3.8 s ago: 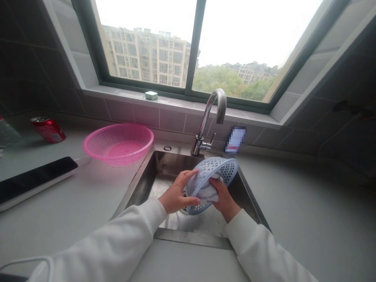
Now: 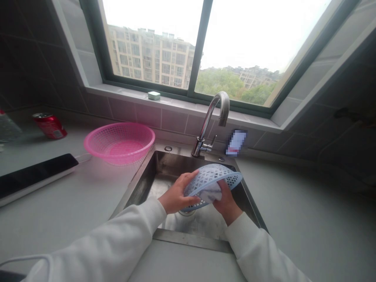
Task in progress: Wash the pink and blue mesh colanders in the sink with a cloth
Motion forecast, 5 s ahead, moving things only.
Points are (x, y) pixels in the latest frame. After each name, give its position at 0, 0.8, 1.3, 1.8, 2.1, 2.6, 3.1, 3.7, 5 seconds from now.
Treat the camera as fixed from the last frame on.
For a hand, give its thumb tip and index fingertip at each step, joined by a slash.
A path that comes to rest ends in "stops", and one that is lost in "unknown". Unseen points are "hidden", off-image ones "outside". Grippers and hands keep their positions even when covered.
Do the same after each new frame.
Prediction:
white cloth: (211, 193) (210, 194) (210, 192) (210, 193) (205, 198) (206, 196) (210, 194) (203, 201) (206, 198)
left hand: (201, 201)/(198, 171) (201, 201)/(197, 170) (202, 202)/(198, 171) (203, 203)/(199, 172) (203, 206)/(199, 171) stops
right hand: (208, 183)/(205, 177) (206, 190)/(205, 179) (205, 188)/(206, 177) (204, 190)/(204, 179) (201, 191)/(200, 184) (203, 190)/(201, 182) (204, 191)/(204, 182) (199, 190)/(196, 182) (202, 191)/(200, 182)

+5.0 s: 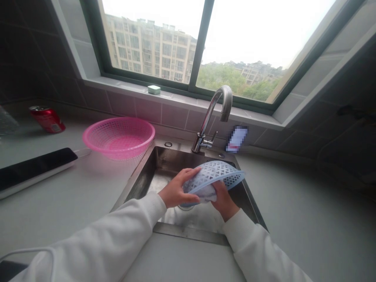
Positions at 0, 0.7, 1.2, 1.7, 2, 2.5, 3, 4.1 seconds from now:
blue mesh colander: (212, 178) (210, 176) (210, 175) (211, 177) (213, 176) (211, 178) (211, 181) (207, 184)
white cloth: (206, 193) (206, 192) (209, 189) (212, 188) (205, 194) (206, 191) hidden (211, 181)
left hand: (201, 202)/(200, 169) (201, 201)/(198, 165) (202, 199)/(198, 165) (202, 196)/(197, 164) (201, 201)/(199, 165) (199, 194)/(196, 163) (199, 192)/(195, 162) (199, 191)/(197, 167)

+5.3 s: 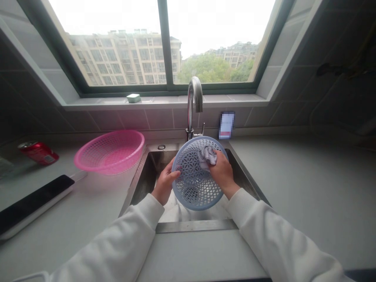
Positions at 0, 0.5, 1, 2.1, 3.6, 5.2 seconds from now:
blue mesh colander: (200, 173) (207, 176) (201, 176) (205, 181) (200, 172) (207, 169)
white cloth: (207, 157) (189, 176) (187, 191) (205, 164) (206, 182) hidden
left hand: (182, 171)/(184, 156) (183, 171)/(188, 166) (175, 166)/(181, 161) (187, 184)/(185, 160) (180, 184)/(179, 157) (189, 199)/(197, 165)
right hand: (207, 160)/(210, 152) (190, 180)/(182, 167) (194, 193)/(180, 189) (205, 160)/(211, 156) (206, 177)/(205, 175) (193, 175)/(189, 165)

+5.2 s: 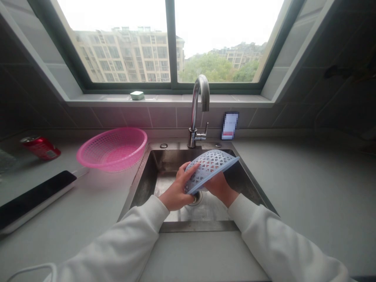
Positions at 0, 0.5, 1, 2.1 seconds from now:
blue mesh colander: (210, 169) (219, 175) (209, 170) (216, 168)
left hand: (191, 199)/(200, 165) (191, 203)/(209, 175) (190, 196)/(200, 167) (195, 197)/(193, 159)

